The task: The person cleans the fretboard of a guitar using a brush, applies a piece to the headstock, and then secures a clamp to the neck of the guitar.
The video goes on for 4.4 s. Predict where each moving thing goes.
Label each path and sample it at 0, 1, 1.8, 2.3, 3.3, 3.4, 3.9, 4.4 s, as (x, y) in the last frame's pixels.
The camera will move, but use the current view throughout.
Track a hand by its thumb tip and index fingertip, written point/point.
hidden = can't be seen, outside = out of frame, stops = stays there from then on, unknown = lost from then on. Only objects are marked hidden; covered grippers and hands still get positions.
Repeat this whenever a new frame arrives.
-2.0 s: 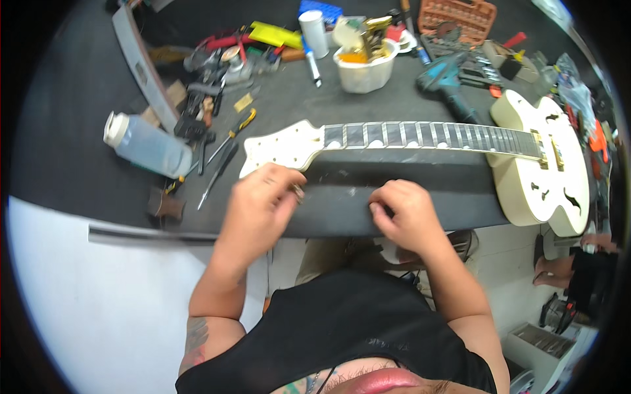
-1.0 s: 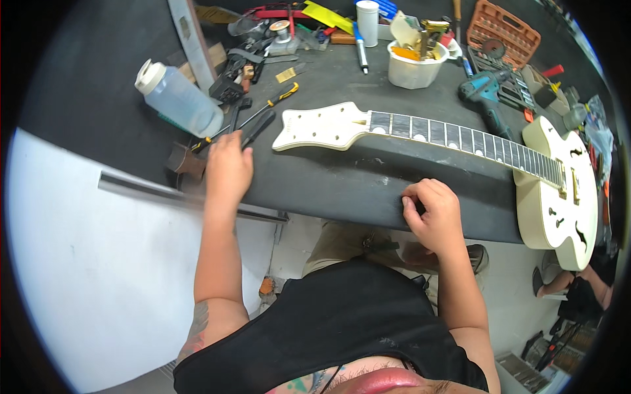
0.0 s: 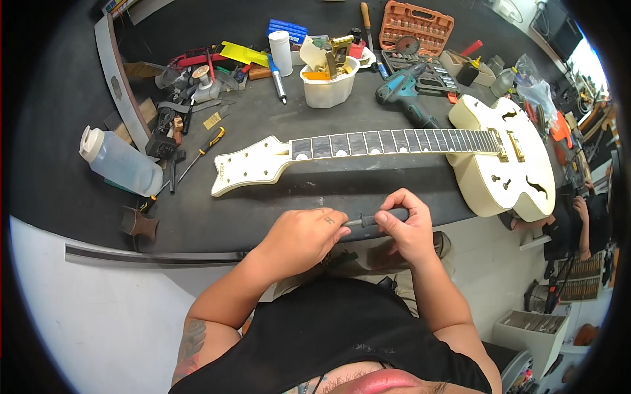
black-handled file: (380, 218) (359, 218) (374, 260) (374, 264) (382, 251) (381, 250) (383, 248) (386, 240)
teal cordless drill: (403, 93) (403, 93) (403, 93) (403, 93) (442, 16) (439, 9) outside hidden
left hand: (345, 231)/(342, 222) (354, 189)/(397, 186) (394, 278)/(404, 275) (391, 269)/(400, 264) stops
right hand: (376, 216)/(384, 210) (382, 232)/(382, 212) (475, 69)/(484, 68) (444, 72)/(447, 71) (454, 53)/(441, 48) (449, 39)/(442, 41) outside unknown

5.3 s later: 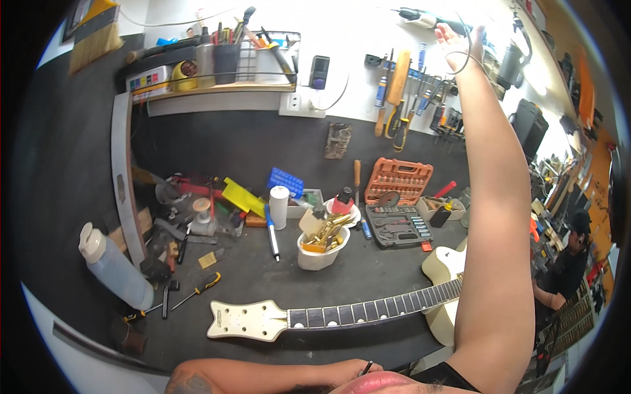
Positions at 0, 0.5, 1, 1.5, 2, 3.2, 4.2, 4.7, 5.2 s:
black-handled file: (368, 367) (373, 365) (372, 358) (359, 333) (348, 306) (341, 305) stops
yellow and black screwdriver: (204, 286) (204, 286) (204, 286) (204, 286) (204, 286) (389, 296) (400, 302) (385, 304) (389, 306)
left hand: (378, 384)/(381, 383) (380, 375)/(384, 366) (380, 363)/(374, 353) (363, 351)/(376, 332) (323, 315)/(323, 300) (318, 316)/(321, 301) stops
right hand: (480, 25)/(447, 29) (428, 86)/(422, 89) (396, 370)/(399, 342) (398, 319)/(390, 312) (311, 285)/(315, 263) (406, 341)/(396, 344) (382, 338)/(373, 337) (373, 343)/(364, 345) (377, 342)/(368, 346)

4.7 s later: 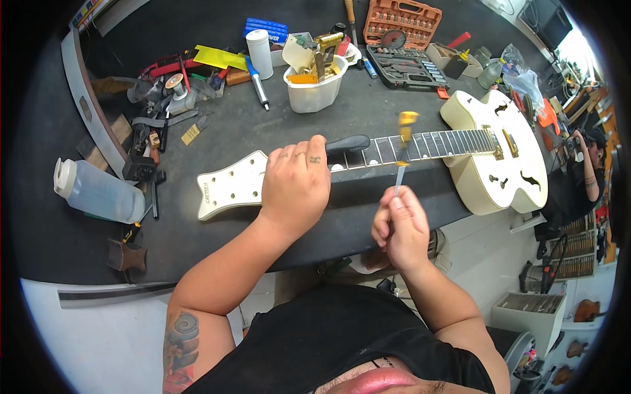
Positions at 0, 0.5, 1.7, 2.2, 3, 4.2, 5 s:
yellow and black screwdriver: (405, 147) (410, 150) (385, 169) (391, 171) (416, 162) (427, 141) (393, 147)
right hand: (394, 199)/(382, 202) (398, 197)/(388, 203) (391, 217)/(379, 223) (398, 217)/(385, 222) (394, 211)/(382, 218) (411, 190)/(399, 197) (397, 192)/(386, 202)

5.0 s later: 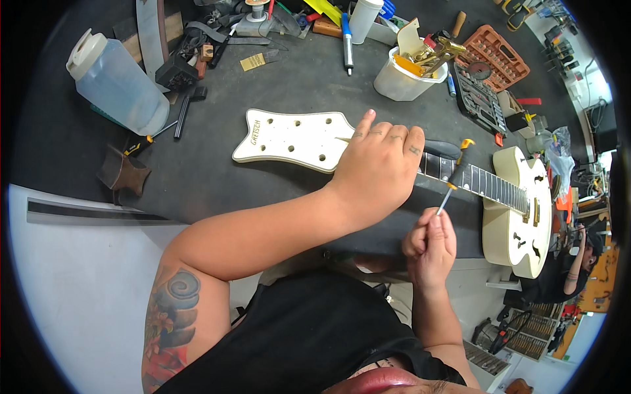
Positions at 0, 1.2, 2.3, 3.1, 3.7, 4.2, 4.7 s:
black-handled file: (439, 149) (451, 174) (441, 167) (439, 164) (436, 166) (457, 221) (405, 242)
yellow and black screwdriver: (457, 170) (500, 203) (521, 205) (460, 187) (483, 191) (524, 155) (423, 194)
left hand: (404, 158)/(412, 132) (423, 182)/(427, 153) (411, 177)/(416, 148) (406, 171)/(413, 145) (399, 172)/(413, 147) (413, 201)/(443, 189) (390, 242)/(388, 228)
right hand: (448, 214)/(435, 218) (470, 229)/(455, 230) (480, 240)/(465, 242) (444, 234)/(429, 242) (445, 232)/(429, 235) (497, 202)/(482, 210) (450, 237)/(451, 245)

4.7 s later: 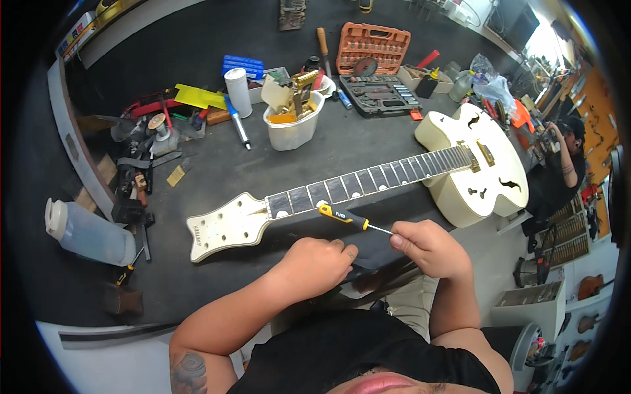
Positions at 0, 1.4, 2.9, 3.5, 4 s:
black-handled file: (363, 263) (161, 238) (326, 242) (328, 250) (329, 239)
yellow and black screwdriver: (350, 219) (355, 219) (344, 203) stops
left hand: (349, 269)/(341, 259) (165, 259)/(153, 258) unknown
right hand: (394, 240)/(402, 246) (397, 228)/(404, 239) (345, 262)/(353, 278) (345, 269)/(353, 283) (347, 262)/(353, 278)

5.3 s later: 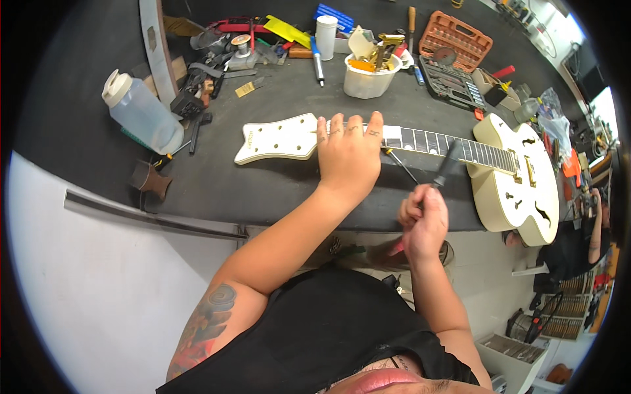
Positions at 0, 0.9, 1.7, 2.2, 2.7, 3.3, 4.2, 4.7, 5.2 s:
black-handled file: (447, 166) (445, 154) (427, 149) (456, 143) (425, 142) (468, 162) (424, 151) stops
flat white strip: (389, 132) (390, 124) (390, 116) (390, 119) (390, 121) (392, 130) hidden hidden (230, 88)
small white guitar nut: hidden hidden hidden hidden hidden hidden (331, 131) (330, 128) (255, 97)
left hand: (370, 139)/(374, 115) (371, 131)/(370, 121) (373, 126)/(367, 117) (375, 130)/(366, 119) (374, 132)/(365, 121) (376, 138)/(366, 123) (326, 142)/(322, 121) (332, 140)/(324, 122) (254, 97)/(252, 94)
right hand: (428, 189)/(415, 203) (428, 176)/(414, 187) (415, 173)/(404, 186) (423, 163)/(412, 179) (409, 168)/(398, 181) (425, 176)/(414, 188) (416, 176)/(407, 194) (413, 179)/(405, 197) (412, 181)/(404, 197)

